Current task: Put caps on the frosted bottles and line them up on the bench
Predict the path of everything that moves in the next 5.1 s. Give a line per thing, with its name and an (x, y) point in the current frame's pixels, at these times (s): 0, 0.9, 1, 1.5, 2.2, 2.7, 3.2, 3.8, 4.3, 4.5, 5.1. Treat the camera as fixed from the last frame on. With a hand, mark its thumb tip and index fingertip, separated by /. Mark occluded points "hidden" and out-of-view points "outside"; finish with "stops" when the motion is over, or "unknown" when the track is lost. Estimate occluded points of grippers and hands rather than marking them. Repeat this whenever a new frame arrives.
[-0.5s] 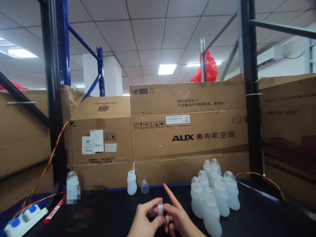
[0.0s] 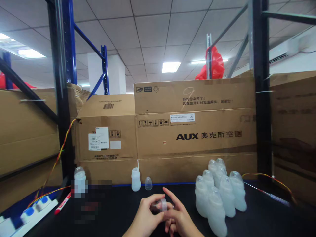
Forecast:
frosted baby bottle: (136, 180) (136, 180) (136, 180) (137, 179) (173, 210) (171, 208) (168, 203) (163, 202) (164, 197) (163, 193) (159, 197)
bottle nipple with screw ring: (163, 205) (163, 209) (162, 209) (161, 209) (172, 193) (171, 190) (166, 189) (169, 190) (177, 201) (176, 197) (176, 194)
left hand: (169, 214)/(165, 197) (148, 203)/(154, 190) (142, 191)/(145, 177) (140, 181)/(135, 176) (177, 221)/(177, 204) (174, 217)/(173, 205) (169, 209)/(169, 198) (164, 212)/(168, 200) (154, 201)/(165, 194) (163, 204)/(160, 187) (153, 185)/(158, 203)
right hand: (165, 214)/(163, 189) (166, 213)/(163, 205) (166, 214)/(163, 206) (166, 214)/(162, 205) (170, 194)/(171, 192) (172, 191)/(169, 190) (167, 202)/(170, 192) (172, 198)/(176, 178) (173, 189)/(178, 209) (172, 188)/(176, 203) (169, 196)/(171, 192)

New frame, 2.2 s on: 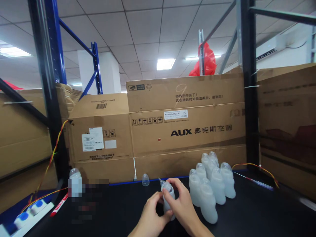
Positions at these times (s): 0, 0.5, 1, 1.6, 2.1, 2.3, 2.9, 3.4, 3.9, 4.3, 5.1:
frosted baby bottle: (168, 204) (166, 202) (163, 198) (159, 197) (159, 193) (158, 188) (155, 193) (160, 192) (161, 196) (163, 194) (161, 196)
bottle nipple with screw ring: (166, 188) (165, 185) (161, 184) (164, 185) (171, 195) (170, 191) (170, 189) (172, 185) (160, 182) stops
left hand: (172, 213)/(172, 198) (169, 210)/(168, 199) (165, 203)/(165, 193) (160, 206)/(163, 195) (150, 196)/(160, 189) (159, 199)/(155, 183) (148, 182)/(154, 198) (162, 203)/(156, 192) (163, 214)/(163, 192) (155, 204)/(150, 190) (148, 194)/(148, 177)
right hand: (165, 189)/(166, 186) (166, 186)/(164, 186) (162, 197)/(165, 187) (167, 192)/(171, 173) (168, 184)/(173, 203) (167, 184)/(171, 197) (164, 191)/(166, 187) (170, 184)/(170, 180) (162, 208)/(160, 196) (162, 205)/(164, 201) (160, 209)/(161, 200)

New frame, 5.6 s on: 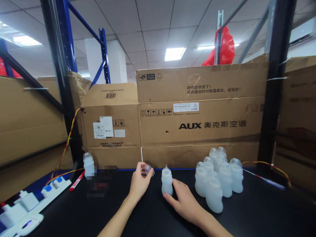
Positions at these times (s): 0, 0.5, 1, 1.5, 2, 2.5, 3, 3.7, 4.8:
frosted baby bottle: (167, 184) (161, 189) (162, 188) (163, 188) (164, 185) (172, 178) (264, 154) (248, 172) (243, 172)
bottle nipple with screw ring: (166, 172) (161, 177) (160, 175) (161, 176) (163, 174) (171, 171) (280, 150) (248, 162) (240, 161)
clear dome cap: (149, 171) (157, 166) (162, 171) (167, 173) (166, 171) (176, 168) (288, 148) (249, 159) (241, 158)
left hand: (152, 169)/(147, 167) (159, 168)/(154, 162) (164, 175)/(160, 168) (164, 177)/(161, 170) (167, 185)/(160, 166) (169, 187)/(172, 177) (174, 204)/(176, 187) (175, 203)/(177, 192) (231, 226)/(186, 170)
right hand: (166, 193)/(168, 190) (160, 201)/(161, 189) (160, 202)/(162, 188) (160, 202)/(162, 188) (163, 200)/(163, 188) (169, 184)/(170, 174) (253, 151)/(264, 157) (251, 176)/(242, 168) (245, 160)/(235, 162)

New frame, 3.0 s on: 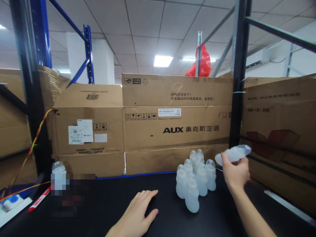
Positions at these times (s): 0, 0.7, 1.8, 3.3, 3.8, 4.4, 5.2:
frosted baby bottle: (231, 155) (220, 173) (217, 173) hidden hidden hidden hidden
bottle nipple with screw ring: (241, 151) (220, 163) (215, 163) hidden hidden hidden hidden
clear dome cap: (245, 150) (220, 161) (214, 161) hidden hidden hidden hidden
bunch of frosted baby bottles: (193, 179) (193, 179) (195, 178) (183, 167) stops
capped frosted baby bottle: hidden hidden hidden (191, 168) (191, 168) (193, 182) (196, 198)
left hand: (155, 212)/(158, 194) (156, 211)/(159, 199) (206, 226)/(168, 175) (181, 177)/(162, 161) (180, 175)/(161, 162) (178, 174)/(159, 164) (176, 173)/(159, 165)
right hand: (223, 154)/(231, 158) (223, 176)/(216, 169) (218, 162)/(211, 163) (199, 163)/(202, 160) (197, 164)/(201, 161) (198, 167)/(204, 162) (192, 177)/(200, 176)

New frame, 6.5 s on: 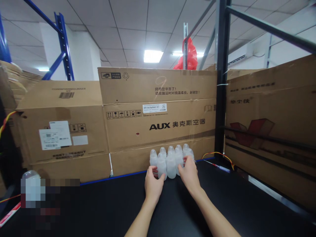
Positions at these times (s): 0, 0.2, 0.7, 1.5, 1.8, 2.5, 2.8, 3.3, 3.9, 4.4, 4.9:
frosted baby bottle: (161, 167) (162, 167) (162, 167) (162, 167) (161, 167) (148, 186) (136, 191) (141, 197) (143, 196) (133, 191) (134, 191)
clear dome cap: (161, 157) (161, 157) (161, 157) (161, 157) (160, 157) (157, 173) (151, 189) (152, 190) (153, 188) (155, 180) (150, 187)
bottle nipple with screw ring: hidden hidden (162, 160) (161, 160) (161, 160) (154, 178) (146, 190) (147, 194) (148, 192) (138, 186) (140, 186)
left hand: (163, 174)/(158, 169) (163, 175)/(158, 171) (164, 175)/(159, 171) (163, 175)/(159, 171) (163, 174)/(157, 168) (144, 194)/(145, 184) (137, 198)/(142, 182) (142, 203)/(145, 186) (145, 201)/(145, 185) (139, 191)/(137, 189) (137, 191)/(138, 186)
right hand: (183, 166)/(183, 160) (184, 167)/(182, 163) (191, 178)/(190, 175) (190, 171)/(191, 167) (194, 167)/(197, 161) (148, 181)/(147, 176) (143, 185)/(144, 186) (143, 182)/(148, 196) (146, 182)/(149, 193) (151, 175)/(156, 180) (153, 190)/(148, 176)

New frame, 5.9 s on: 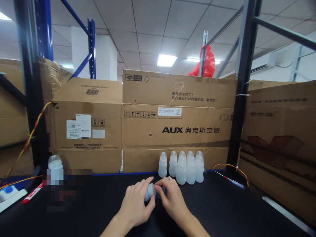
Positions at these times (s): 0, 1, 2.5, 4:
frosted baby bottle: (148, 193) (146, 193) (145, 191) (134, 183)
left hand: (150, 197)/(153, 180) (149, 198)/(153, 189) (147, 195)/(148, 193) (155, 193)/(161, 185)
right hand: (158, 186)/(156, 190) (153, 191)/(156, 195) (159, 191)/(156, 192) (159, 182)/(158, 187)

